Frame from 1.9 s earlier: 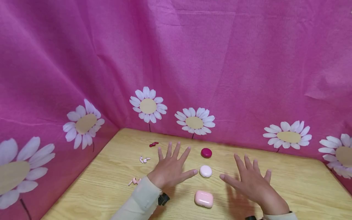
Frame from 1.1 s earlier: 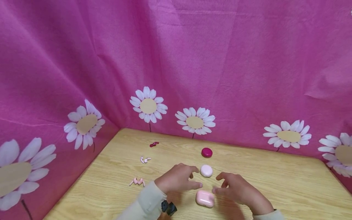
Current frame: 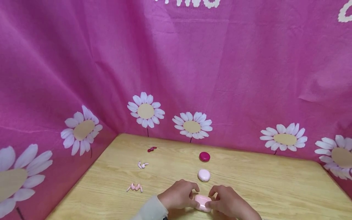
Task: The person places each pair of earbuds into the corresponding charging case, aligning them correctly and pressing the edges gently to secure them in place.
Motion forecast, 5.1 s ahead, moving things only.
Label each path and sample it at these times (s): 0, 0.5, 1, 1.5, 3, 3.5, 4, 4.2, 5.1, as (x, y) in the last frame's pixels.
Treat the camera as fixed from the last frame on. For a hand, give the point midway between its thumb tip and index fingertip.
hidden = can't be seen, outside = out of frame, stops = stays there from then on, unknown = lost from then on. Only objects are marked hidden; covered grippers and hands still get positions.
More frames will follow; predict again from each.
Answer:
pink rectangular charging case: (202, 203) (202, 203) (203, 203) (203, 203) (204, 204) (205, 199) (205, 194) (204, 191) (204, 189)
left hand: (200, 196) (201, 198) (201, 199) (201, 199) (200, 198) (201, 194) (202, 188) (201, 185) (200, 182)
right hand: (208, 198) (208, 200) (208, 201) (208, 201) (210, 201) (209, 195) (210, 191) (210, 188) (209, 184)

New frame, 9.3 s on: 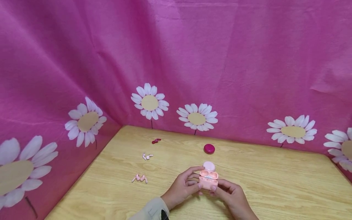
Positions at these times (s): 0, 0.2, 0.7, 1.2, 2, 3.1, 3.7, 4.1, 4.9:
left hand: (205, 173) (205, 174) (206, 172) (187, 160) (146, 166) (142, 173) stops

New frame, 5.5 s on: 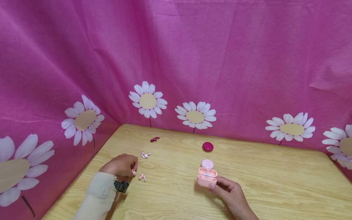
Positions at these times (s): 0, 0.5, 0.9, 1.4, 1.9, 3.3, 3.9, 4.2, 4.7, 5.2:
pink rectangular charging case: (207, 178) (207, 179) (206, 179) (207, 178) (203, 176) (197, 179) stops
peach-pink earbud: (134, 172) (140, 166) (148, 163) (159, 162) (171, 161) (193, 170) (193, 172) (192, 174) stops
left hand: (139, 170) (145, 164) (153, 162) (164, 160) (175, 160) (194, 167) (195, 170) (195, 172) stops
right hand: (211, 179) (210, 180) (210, 180) (210, 178) (206, 177) (201, 178) stops

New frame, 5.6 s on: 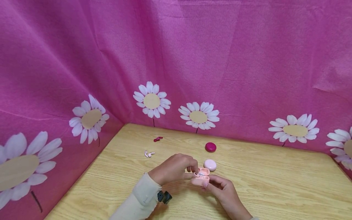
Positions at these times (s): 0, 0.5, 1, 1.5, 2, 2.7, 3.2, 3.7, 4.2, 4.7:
left hand: (197, 173) (198, 173) (197, 173) (198, 172) (198, 172) (194, 167) (188, 163) (169, 159) (155, 163) (152, 171)

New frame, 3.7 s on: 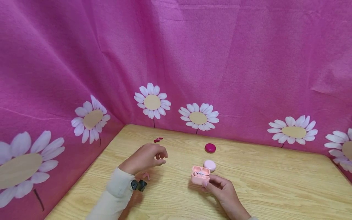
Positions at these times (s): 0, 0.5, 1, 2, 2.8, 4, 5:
peach-pink earbud: (146, 176) (146, 176) (146, 176) (146, 176) (148, 177) (158, 167) (186, 161)
left hand: (169, 159) (155, 164) (152, 171) (151, 173) (150, 173) (161, 163) (190, 159)

